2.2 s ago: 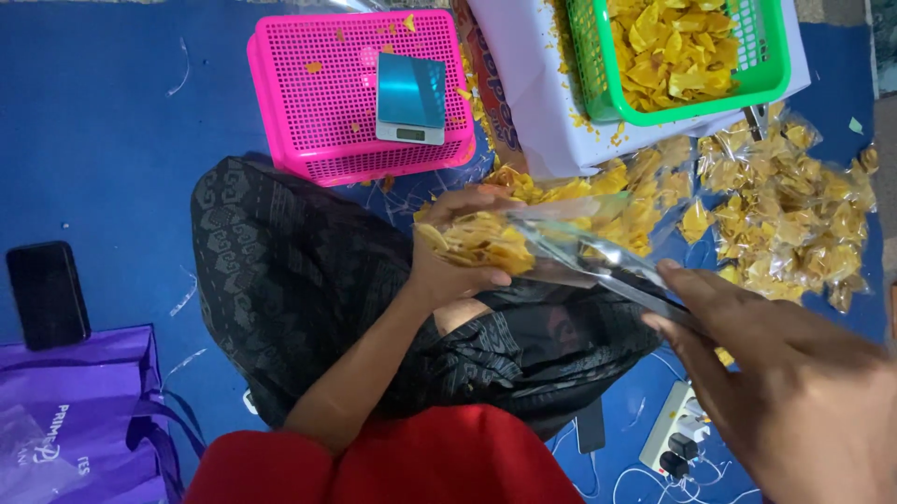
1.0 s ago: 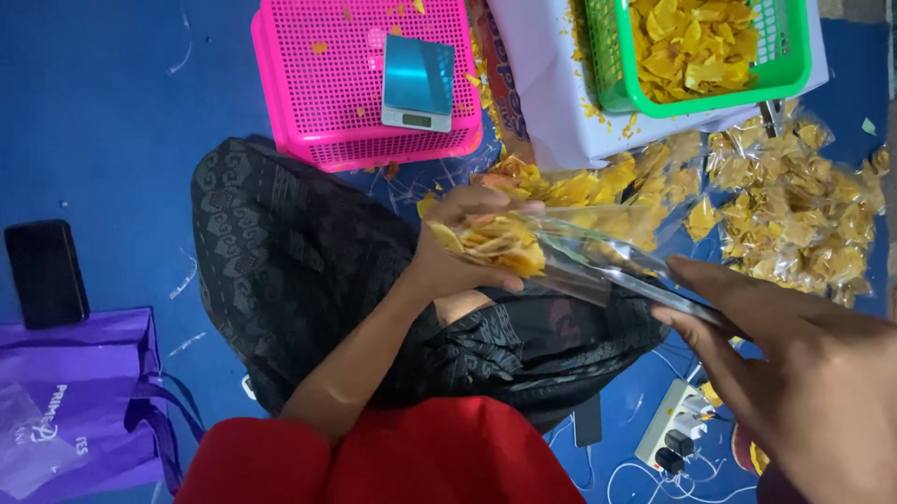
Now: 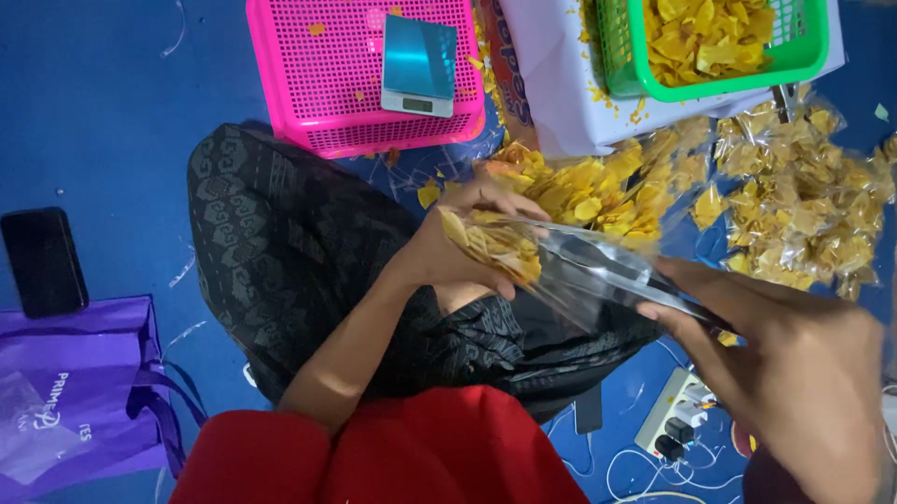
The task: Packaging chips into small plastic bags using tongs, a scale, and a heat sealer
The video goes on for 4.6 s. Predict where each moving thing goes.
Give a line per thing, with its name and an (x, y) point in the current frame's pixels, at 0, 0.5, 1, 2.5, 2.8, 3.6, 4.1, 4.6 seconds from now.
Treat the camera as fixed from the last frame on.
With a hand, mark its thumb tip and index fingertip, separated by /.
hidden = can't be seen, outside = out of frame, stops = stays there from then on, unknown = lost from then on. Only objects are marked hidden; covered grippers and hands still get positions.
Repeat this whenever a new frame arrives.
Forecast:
clear plastic bag of chips: (510, 249) (498, 229) (498, 228) (493, 204) (431, 159) (425, 35) (458, 32) (458, 32)
metal tongs: (624, 274) (640, 293) (651, 299) (661, 268) (763, 140) (714, 59) (759, 72) (759, 72)
left hand: (502, 303)/(504, 221) (503, 272)/(502, 207) (509, 269)/(504, 208) (500, 244)/(487, 176) (431, 165)/(398, 127) (419, 47)/(386, 20) (343, 51)/(323, 18) (291, 43)/(243, 18)
right hand: (668, 314)/(682, 269) (684, 345)/(684, 277) (693, 338)/(685, 277) (695, 312)/(691, 248) (752, 200)/(788, 136) (683, 90)/(746, 61) (516, 210)/(599, 194) (570, 196)/(546, 235)

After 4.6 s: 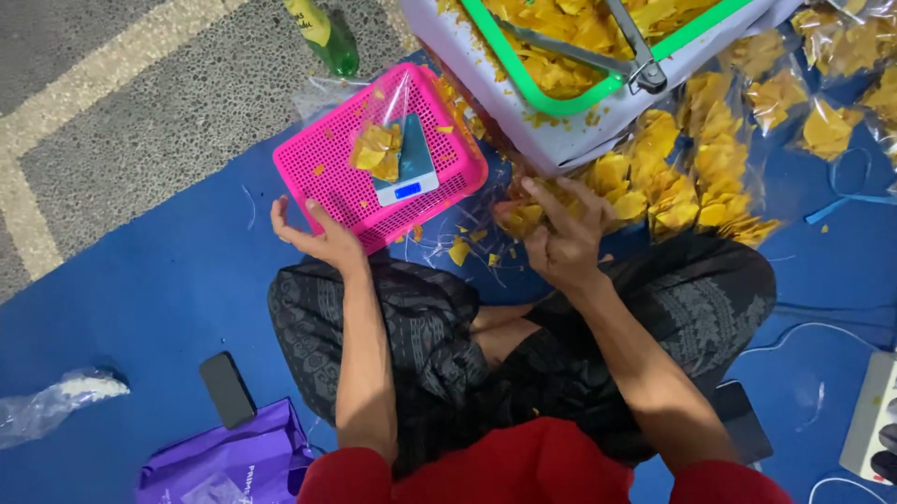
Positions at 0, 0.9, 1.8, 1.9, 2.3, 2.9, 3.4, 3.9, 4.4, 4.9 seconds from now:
clear plastic bag of chips: (381, 141) (381, 141) (381, 141) (381, 141) (396, 131) (365, 154) (397, 154) (422, 151) (451, 175) (458, 187)
metal tongs: (605, 42) (605, 42) (605, 42) (605, 42) (605, 42) outside outside outside (649, 67) (598, 163)
large yellow chip: hidden hidden hidden hidden hidden hidden hidden hidden (500, 46) (482, 165)
left hand: (308, 197)/(278, 200) (521, 334)/(541, 333) (437, 239)/(452, 244) (396, 188)/(364, 179) (417, 154)/(355, 116) (408, 158)/(365, 138) (436, 164)/(409, 140) (445, 166)/(428, 139) (478, 208)/(460, 157) (481, 220)/(458, 157)
right hand: (544, 214)/(550, 256) (498, 230)/(455, 251) (512, 209)/(506, 202) (513, 220)/(508, 205) (593, 100)/(607, 62) outside outside outside (718, 115)/(687, 52) (656, 188)/(659, 142)

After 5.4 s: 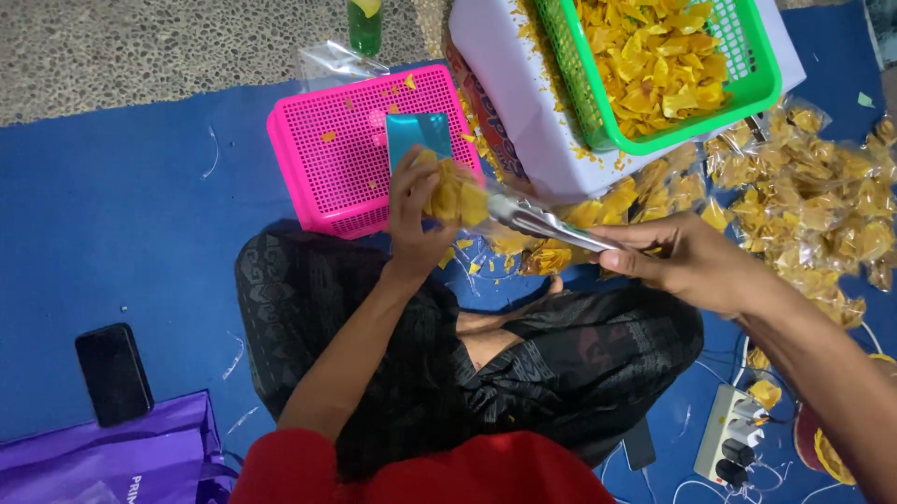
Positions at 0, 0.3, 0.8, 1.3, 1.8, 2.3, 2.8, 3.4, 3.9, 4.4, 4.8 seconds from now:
clear plastic bag of chips: (462, 197) (470, 205) (488, 219) (471, 210) (624, 7) outside (491, 191) (474, 223) (473, 223) (480, 230) (481, 224)
metal tongs: (563, 231) (554, 223) (559, 226) (559, 228) (662, 226) (698, 238) (641, 222) (570, 240) (575, 247) (559, 255) (559, 238)
large yellow chip: hidden hidden hidden hidden (606, 190) (659, 180) (563, 182) (488, 231) hidden hidden hidden
left hand: (463, 203)/(439, 178) (487, 226)/(462, 196) (448, 197)/(453, 163) (454, 213)/(469, 187) (622, 33)/outside outside (458, 212)/(461, 158) (480, 253)/(473, 192) (486, 249)/(470, 195) (505, 270)/(478, 203) (498, 252)/(480, 192)
right hand: (607, 267)/(588, 242) (592, 260)/(578, 230) (589, 256)/(579, 225) (595, 256)/(579, 232) (690, 275)/(674, 249) (713, 290)/(698, 259) (677, 273)/(668, 223) (608, 268)/(594, 237) (615, 279)/(602, 240) (600, 284)/(590, 251) (596, 264)/(587, 234)

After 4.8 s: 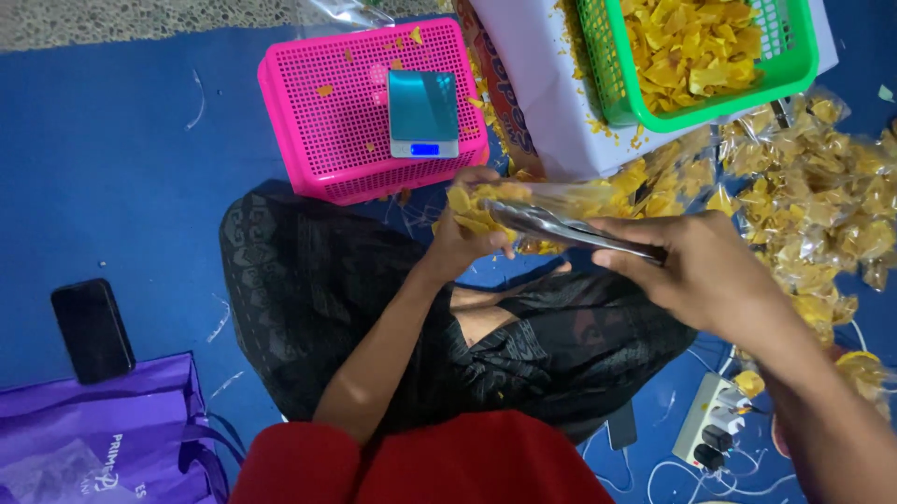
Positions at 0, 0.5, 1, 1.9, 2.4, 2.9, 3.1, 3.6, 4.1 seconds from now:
clear plastic bag of chips: (491, 210) (412, 114) (433, 110) (433, 110) (433, 110) (433, 110) (433, 110) (414, 122) (406, 94)
metal tongs: (575, 232) (549, 272) (440, 303) (444, 303) (464, 283) (527, 239) (530, 211) (478, 172) (500, 175)
left hand: (506, 241)/(492, 176) (387, 111)/(381, 98) (344, 85)/(317, 64) (367, 144)/(341, 141) (358, 177)/(336, 178) (397, 213)/(372, 212) (393, 203)/(378, 201) (421, 172)/(418, 130) (420, 122)/(396, 74)
right hand: (610, 262)/(603, 229) (589, 305)/(567, 264) (469, 324)/(450, 295) (468, 325)/(452, 304) (468, 309)/(489, 256) (521, 275)/(537, 249) (531, 250)/(527, 236) (478, 196)/(480, 196) (505, 211)/(516, 182)

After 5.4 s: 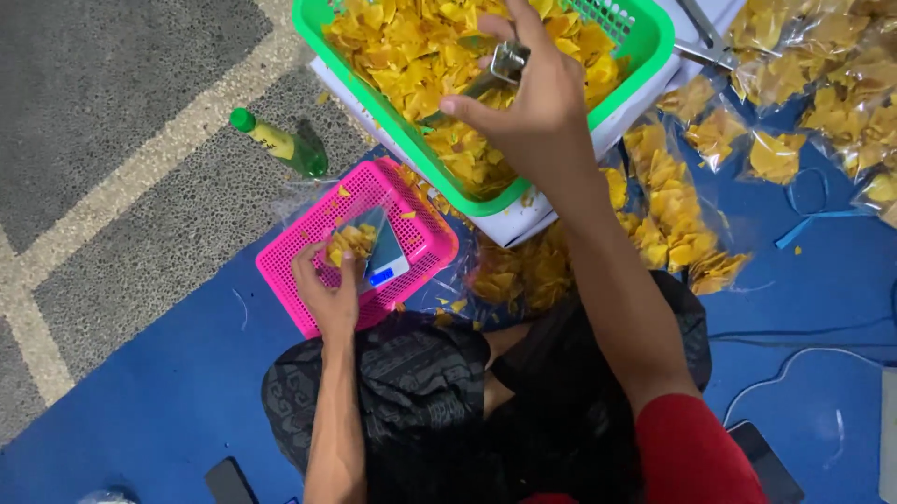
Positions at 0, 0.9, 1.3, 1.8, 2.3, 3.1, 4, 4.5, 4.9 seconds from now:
clear plastic bag of chips: (353, 241) (353, 240) (355, 243) (352, 248) (357, 238) (364, 253) (379, 265) (393, 269) (396, 267)
metal tongs: (484, 81) (608, 54) (566, 93) (600, 65) (583, 97) (458, 215) (438, 252) (438, 259) (439, 260)
left hand: (349, 255)/(325, 244) (351, 257)/(331, 245) (355, 259)/(334, 249) (358, 265)/(338, 254) (391, 256)/(330, 231) (387, 256)/(329, 233) (411, 260)/(349, 239) (418, 269)/(367, 247) (418, 264)/(373, 239)
right hand: (450, 112)/outside (557, 75)/(590, 4) (542, 111)/(551, 64) (566, 75)/(589, 44) (591, 92)/(608, 72) (437, 232)/(447, 204) (416, 265)/(412, 241) (420, 272)/(413, 245) (422, 272)/(414, 245)

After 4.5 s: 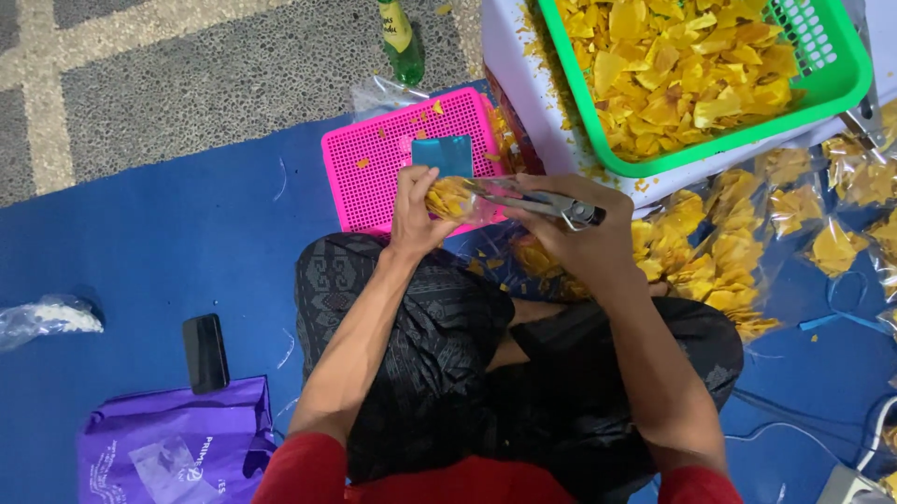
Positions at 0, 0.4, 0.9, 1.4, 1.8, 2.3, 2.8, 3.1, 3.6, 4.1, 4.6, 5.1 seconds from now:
clear plastic bag of chips: (455, 199) (459, 198) (458, 201) (455, 200) (457, 206) (435, 153) (440, 154) (438, 149) (440, 148) (493, 233) (499, 224) (512, 204)
metal tongs: (535, 202) (534, 204) (536, 205) (532, 210) (529, 213) (571, 190) (546, 201) (599, 221) (732, 125) (699, 109) stops
left hand: (474, 210)/(439, 166) (477, 205)/(449, 161) (475, 207)/(455, 172) (478, 205)/(452, 168) (474, 204)/(454, 177) (463, 161)/(428, 133) (441, 148)/(402, 120) (434, 140)/(408, 121) (458, 159)/(427, 147) (488, 250)/(485, 222) (486, 226)/(482, 210) (500, 192)/(499, 185)
right hand: (511, 207)/(517, 177) (511, 209)/(517, 178) (509, 208)/(515, 180) (507, 215)/(514, 183) (503, 215)/(512, 185) (528, 203)/(555, 165) (513, 243)/(546, 171) (565, 264)/(642, 234) (688, 108)/(767, 84) (672, 110)/(740, 69) (675, 108)/(747, 76) (672, 108)/(745, 77)

